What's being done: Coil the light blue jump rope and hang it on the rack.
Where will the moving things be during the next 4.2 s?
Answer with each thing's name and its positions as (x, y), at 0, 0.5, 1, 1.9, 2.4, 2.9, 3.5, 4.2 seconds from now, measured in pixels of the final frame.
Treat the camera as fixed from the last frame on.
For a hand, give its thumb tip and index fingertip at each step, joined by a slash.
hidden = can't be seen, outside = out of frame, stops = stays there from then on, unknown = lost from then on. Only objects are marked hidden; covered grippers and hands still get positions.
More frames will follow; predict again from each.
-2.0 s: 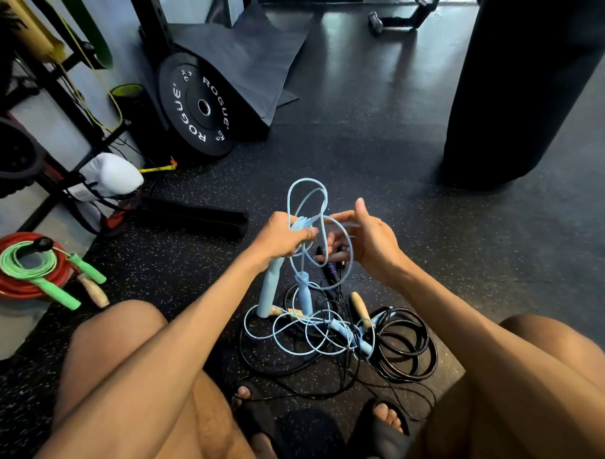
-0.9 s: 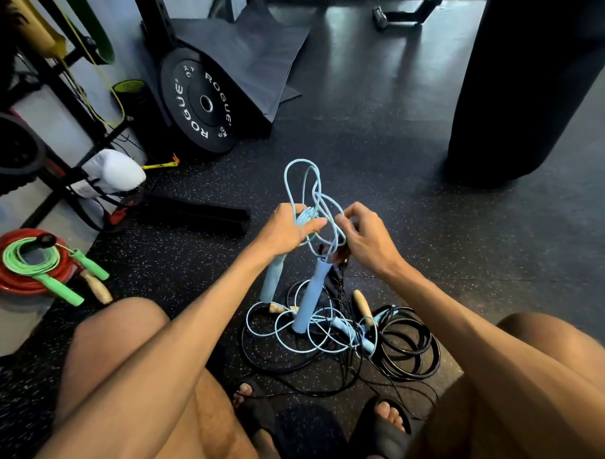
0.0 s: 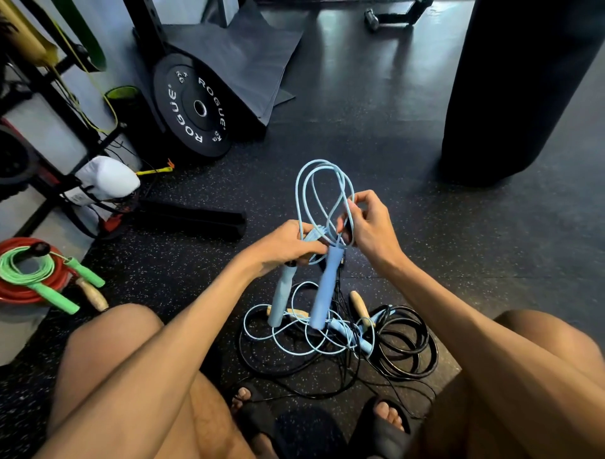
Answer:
light blue jump rope: (319, 232) (306, 233) (307, 244) (295, 231) (310, 237) (311, 241) (301, 202) (285, 179)
left hand: (328, 250)/(321, 250) (306, 244)/(295, 251) (322, 213)/(314, 241) (310, 225)/(297, 245) (307, 206)/(297, 224) (306, 212)/(287, 228) (277, 174)/(288, 191) (296, 189)/(295, 201)
right hand: (350, 201)/(348, 205) (369, 185)/(367, 191) (345, 207)/(343, 207) (353, 218)/(350, 223) (342, 264)/(345, 253) (335, 228)/(330, 235) (337, 269)/(329, 263) (308, 271)/(297, 275)

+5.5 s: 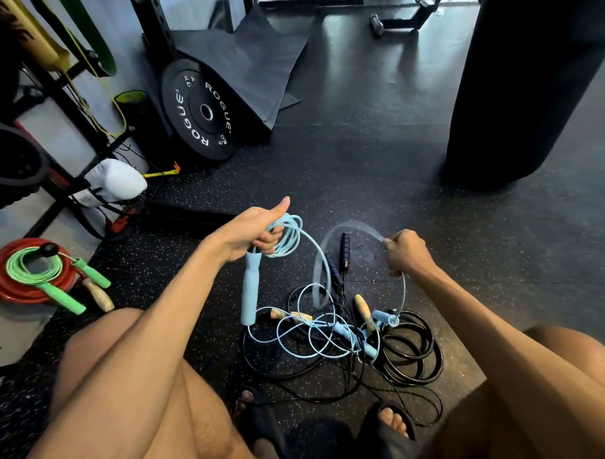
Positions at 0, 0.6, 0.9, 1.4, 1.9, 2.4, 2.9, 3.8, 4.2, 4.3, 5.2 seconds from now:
light blue jump rope: (288, 235) (281, 225) (297, 241) (321, 218) (256, 195) (301, 215) (321, 220) (294, 207) (326, 256) (326, 251) (265, 181)
left hand: (294, 200)/(269, 231) (283, 192)/(269, 219) (298, 203)/(292, 239) (305, 187)/(314, 209) (248, 171)/(260, 178) (308, 216)/(309, 235) (305, 190)/(300, 212) (306, 217)/(306, 234) (335, 227)/(324, 253) (334, 220)/(317, 245) (280, 188)/(286, 206)
right hand: (384, 242)/(386, 257) (317, 231)/(304, 260) (331, 222)/(327, 234) (334, 232)/(328, 244) (316, 265)/(323, 269) (327, 219)/(327, 230) (343, 213)/(344, 221) (318, 232)/(319, 244) (339, 204)/(343, 220) (346, 201)/(348, 219) (312, 260)/(316, 269)

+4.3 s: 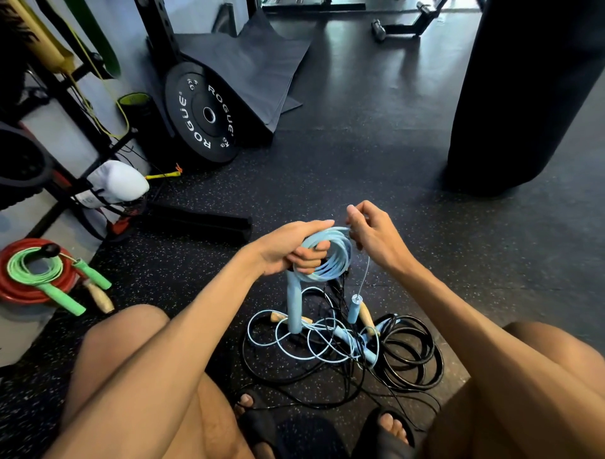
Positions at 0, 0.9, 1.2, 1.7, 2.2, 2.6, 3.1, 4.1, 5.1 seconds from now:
light blue jump rope: (328, 256) (268, 185) (305, 242) (278, 246) (211, 241) (149, 249) (101, 279) (50, 267) (54, 265)
left hand: (336, 224)/(319, 249) (282, 192)/(288, 210) (313, 224)/(311, 249) (271, 196)/(263, 231) (175, 193)/(192, 222) (105, 217)/(123, 226) (67, 267)/(65, 257) (25, 260)/(19, 257) (156, 268)/(160, 278)
right hand: (348, 205)/(350, 223) (313, 264)/(317, 273) (323, 236)/(324, 245) (269, 211)/(279, 205) (198, 209)/(197, 210) (135, 218)/(136, 219) (86, 252)/(91, 248) (59, 245)/(52, 243) (179, 260)/(184, 265)

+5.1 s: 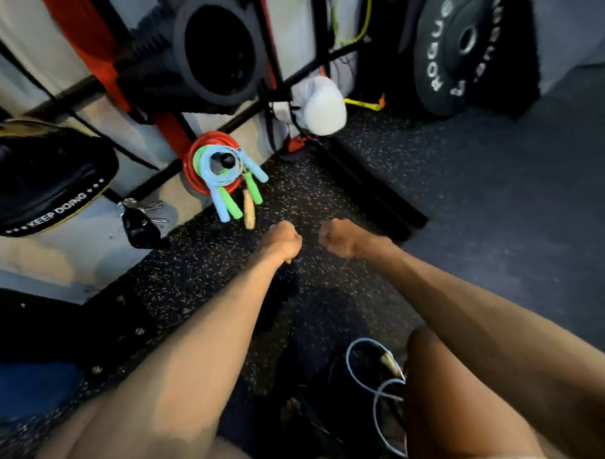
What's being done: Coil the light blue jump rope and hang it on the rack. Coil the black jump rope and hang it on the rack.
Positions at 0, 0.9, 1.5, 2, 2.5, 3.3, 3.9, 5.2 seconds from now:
black jump rope: (501, 389) (501, 389) (520, 374) (586, 448) outside hidden outside outside
left hand: (301, 235)/(299, 246) (505, 360)/(503, 349) (504, 346)/(490, 338) (536, 400)/(587, 392) outside unknown
right hand: (327, 241)/(329, 248) (507, 397)/(524, 403) (518, 387)/(517, 393) outside/(592, 421) outside unknown

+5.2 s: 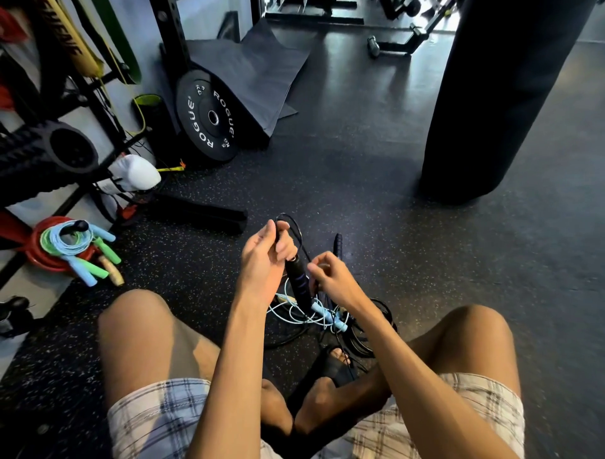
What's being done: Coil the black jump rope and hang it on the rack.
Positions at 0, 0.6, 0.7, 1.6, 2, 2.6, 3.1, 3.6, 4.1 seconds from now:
black jump rope: (295, 265) (267, 239) (280, 246) (286, 269) (256, 260) (276, 259) (294, 261) (262, 257) (286, 267)
left hand: (274, 224)/(289, 229) (274, 243)/(283, 251) (282, 250)/(289, 260) (262, 241)/(264, 257) (233, 240)/(240, 239) (274, 252)/(284, 260) (283, 238)/(289, 259) (248, 236)/(261, 233) (284, 254)/(292, 272)
right hand: (309, 268)/(314, 270) (302, 276)/(304, 285) (301, 268)/(301, 278) (312, 263)/(323, 286) (308, 287)/(312, 290) (299, 259)/(303, 270) (305, 241)/(312, 250) (307, 291)/(313, 291) (298, 255)/(302, 267)

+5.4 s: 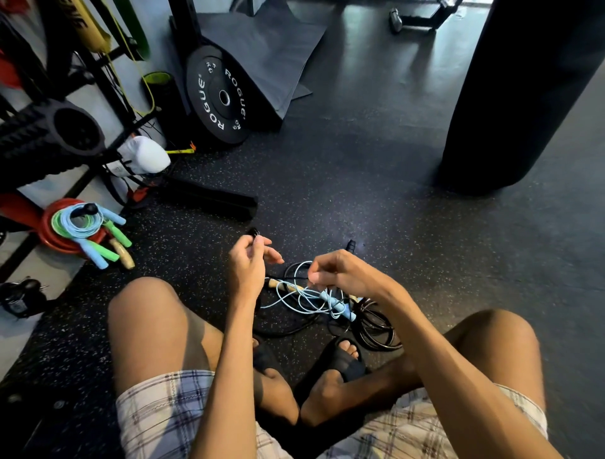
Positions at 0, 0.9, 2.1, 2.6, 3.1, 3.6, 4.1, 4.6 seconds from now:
black jump rope: (254, 235) (283, 233) (298, 259) (271, 236) (284, 251) (308, 268) (291, 235) (304, 163)
left hand: (259, 239)/(270, 246) (255, 213)/(272, 227) (288, 234)/(289, 261) (251, 224)/(266, 227) (284, 242)/(288, 257) (293, 235)/(292, 266) (275, 218)/(292, 227) (312, 161)/(309, 179)
right hand: (309, 274)/(312, 283) (308, 257)/(317, 269) (304, 226)/(310, 241) (318, 284)/(324, 281) (302, 258)/(305, 271) (314, 229)/(319, 255) (321, 268)/(327, 271) (317, 203)/(317, 215)

